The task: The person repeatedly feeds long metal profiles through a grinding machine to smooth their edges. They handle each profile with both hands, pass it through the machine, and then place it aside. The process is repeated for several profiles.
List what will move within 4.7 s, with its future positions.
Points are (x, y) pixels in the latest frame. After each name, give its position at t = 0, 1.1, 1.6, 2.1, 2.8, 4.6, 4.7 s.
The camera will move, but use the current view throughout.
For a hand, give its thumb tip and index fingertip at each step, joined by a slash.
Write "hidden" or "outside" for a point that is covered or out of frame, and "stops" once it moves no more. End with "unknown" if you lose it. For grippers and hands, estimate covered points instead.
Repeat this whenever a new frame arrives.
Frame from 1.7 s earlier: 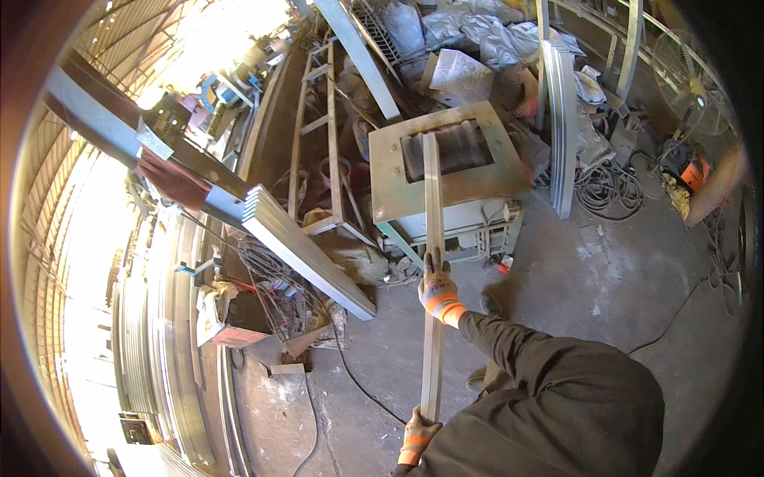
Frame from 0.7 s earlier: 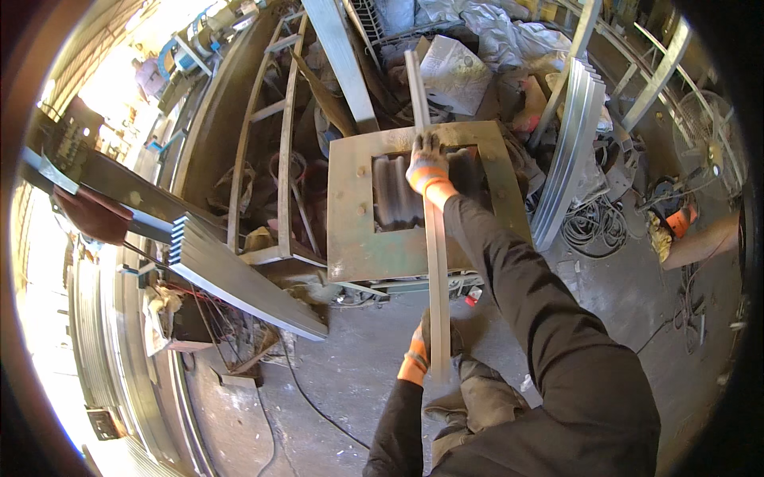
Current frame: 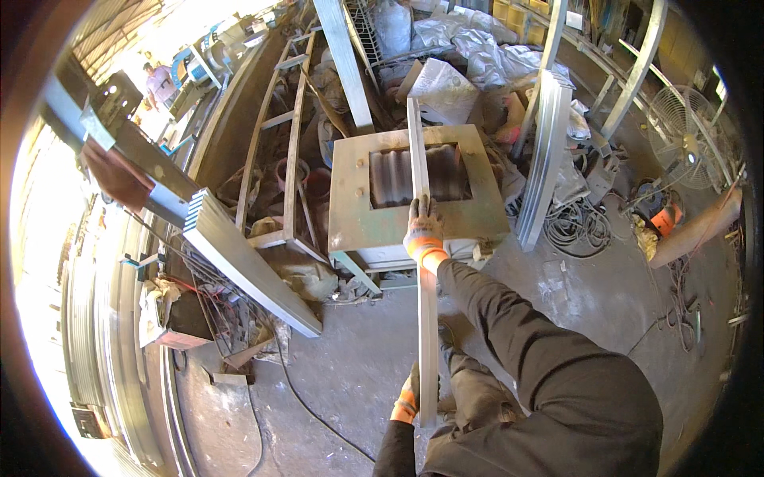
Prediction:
pair of long silver metal profiles: (426, 262) (409, 380) (404, 396) (392, 396) (415, 334) (406, 336) (408, 336)
left hand: (417, 362)/(434, 376) outside outside outside (400, 458)/(395, 465) (399, 460)/(387, 468) (398, 463)/(381, 470)
right hand: (412, 228)/(419, 198) (406, 393)/(408, 378) (421, 387)/(401, 393) (400, 390)/(394, 376) (412, 316)/(434, 289) (388, 348)/(411, 310) (383, 350)/(421, 313)

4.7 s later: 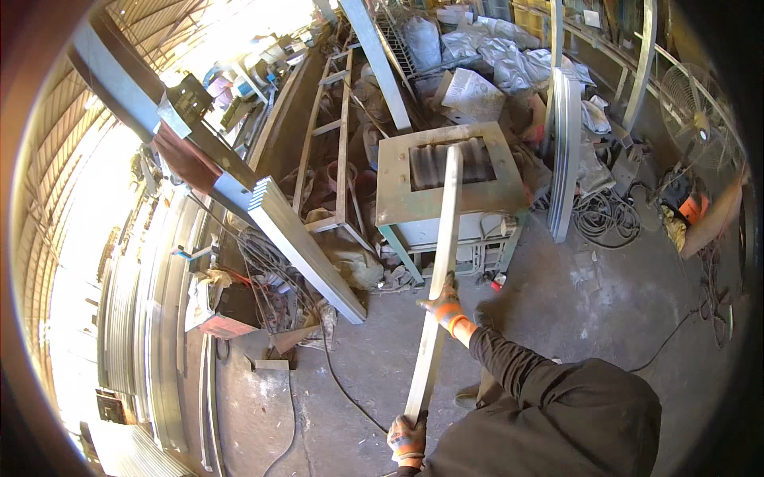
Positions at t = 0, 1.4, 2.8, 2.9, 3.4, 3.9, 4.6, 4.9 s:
pair of long silver metal profiles: (441, 286) (456, 200) (428, 348) (427, 351) (426, 341) (344, 274) (242, 259) (273, 272)
left hand: (426, 414)/(409, 423) (462, 269)/(456, 280) (406, 459)/(403, 458) (403, 456)/(408, 456) (413, 463)/(414, 458) (351, 428)/(359, 415) (253, 265)/(253, 262) (280, 283)/(280, 277)
right hand: (420, 300)/(453, 269) (440, 174)/(444, 160) (443, 351)/(436, 346) (452, 348)/(439, 349) (440, 343)/(432, 340) (359, 321)/(355, 309) (335, 289)/(329, 270) (440, 277)/(449, 264)

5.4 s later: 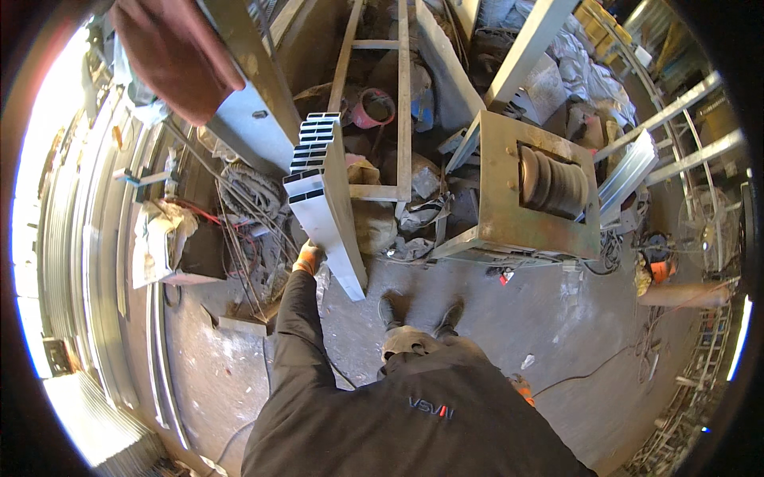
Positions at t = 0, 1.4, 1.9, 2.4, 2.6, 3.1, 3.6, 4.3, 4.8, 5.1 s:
pair of long silver metal profiles: hidden (592, 191) (592, 191) (592, 191) (646, 194) (638, 191) (660, 229) (669, 244) (677, 237) (671, 260)
left hand: (323, 243)/(326, 237) (514, 311)/(512, 295) (562, 302)/(552, 300) (566, 320)/(559, 321) (580, 325)/(572, 327) (591, 328)/(582, 330) (577, 345)/(565, 343) (608, 289)/(600, 284) (643, 268)/(637, 255) (648, 275)/(647, 248)
right hand: (505, 379)/(512, 373) (544, 356)/(541, 357) (581, 348)/(583, 350) (649, 193)/(657, 184) (650, 160)/(660, 151) (643, 157)/(649, 145) (667, 203)/(675, 201) (674, 239)/(681, 239) (674, 236)/(682, 234) (690, 255)/(696, 245)

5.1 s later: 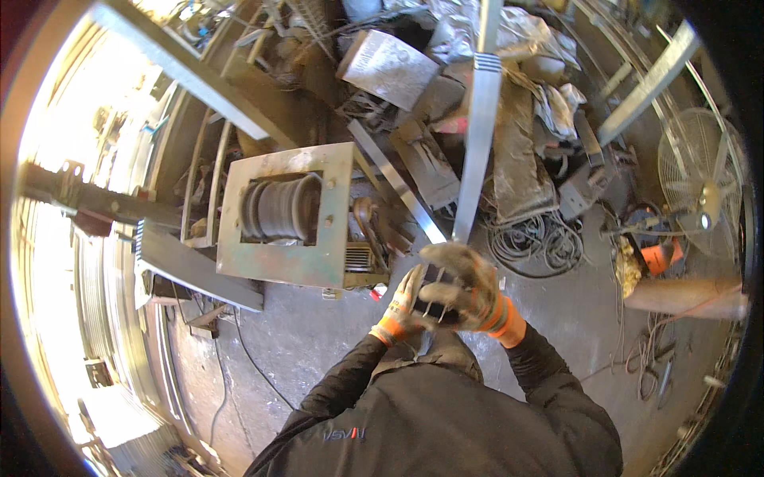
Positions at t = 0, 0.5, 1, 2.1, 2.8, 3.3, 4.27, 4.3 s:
pair of long silver metal profiles: (436, 304) (238, 387) (173, 365) (279, 234) (265, 334) (248, 355) (249, 260) (249, 266)
left hand: (437, 319)/(423, 271) (325, 413)/(281, 383) (246, 429)/(214, 419) (270, 293)/(286, 303) (269, 390)/(282, 397) (255, 432)/(261, 423) (256, 349)/(242, 340) (257, 356)/(243, 348)
right hand: (421, 313)/(424, 291) (154, 451)/(121, 397) (204, 402)/(200, 380) (281, 157)/(284, 138) (253, 294)/(252, 276) (247, 327)/(246, 312) (257, 214)/(260, 193) (255, 223)/(258, 202)

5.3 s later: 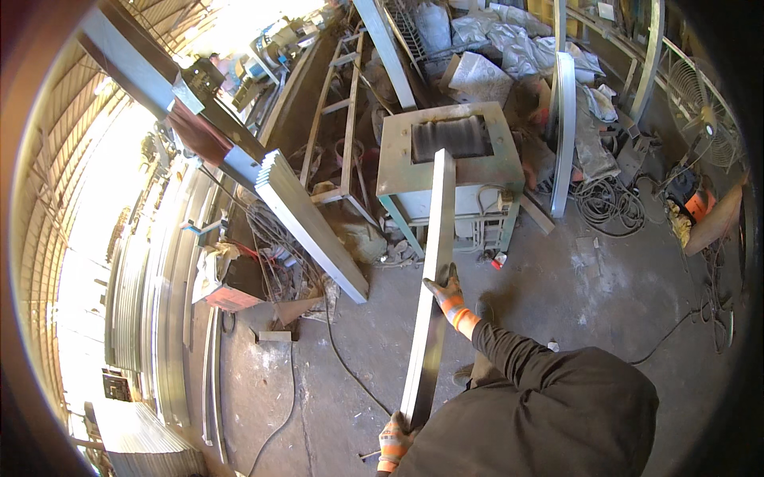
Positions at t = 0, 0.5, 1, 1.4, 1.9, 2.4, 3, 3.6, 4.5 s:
pair of long silver metal profiles: (434, 289) (453, 241) (455, 145) (453, 172) (449, 259) (438, 242) (450, 165) (454, 172) (436, 289)
left hand: (421, 425)/(398, 413) (450, 338)/(438, 342) (450, 193)/(449, 203) (448, 247)/(446, 245) (430, 364)/(431, 371) (406, 390)/(384, 384) (445, 255)/(444, 245) (451, 254)/(448, 264) (410, 418)/(389, 423)
right hand: (423, 281)/(451, 261) (442, 217)/(453, 188) (438, 110)/(444, 101) (439, 141)/(443, 128) (434, 240)/(442, 219) (427, 240)/(438, 227) (428, 141)/(437, 127) (440, 153)/(444, 134) (440, 286)/(462, 271)

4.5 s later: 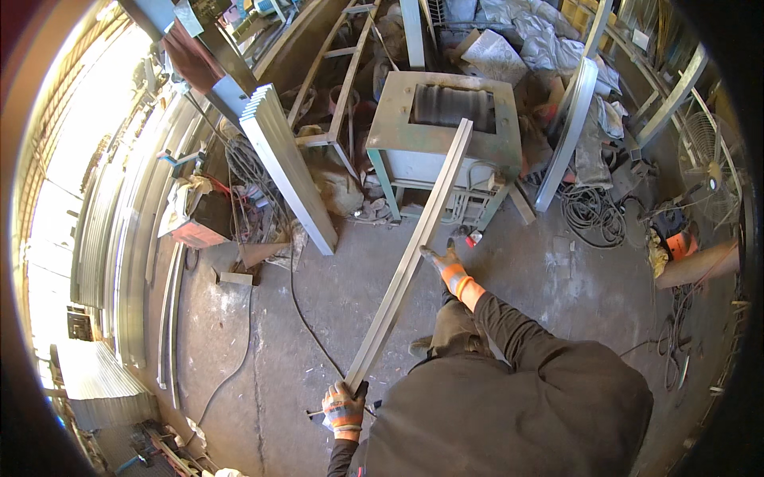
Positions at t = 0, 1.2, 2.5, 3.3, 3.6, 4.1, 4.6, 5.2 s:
pair of long silver metal profiles: (413, 256) (412, 263) (454, 132) (426, 245) (431, 211) (442, 121) (451, 122) (414, 224)
left hand: (367, 387)/(346, 390) (352, 414)/(363, 407) (437, 199)/(434, 213) (380, 385)/(368, 387) (375, 353)/(351, 332) (434, 189)/(418, 205) (434, 200)/(425, 207) (378, 347)/(370, 354)
right hand: (418, 254)/(441, 242) (424, 249)/(418, 243) (444, 101)/(450, 86) (409, 244)/(441, 215) (436, 201)/(435, 194) (427, 96)/(440, 89) (442, 97)/(445, 86) (399, 214)/(407, 192)

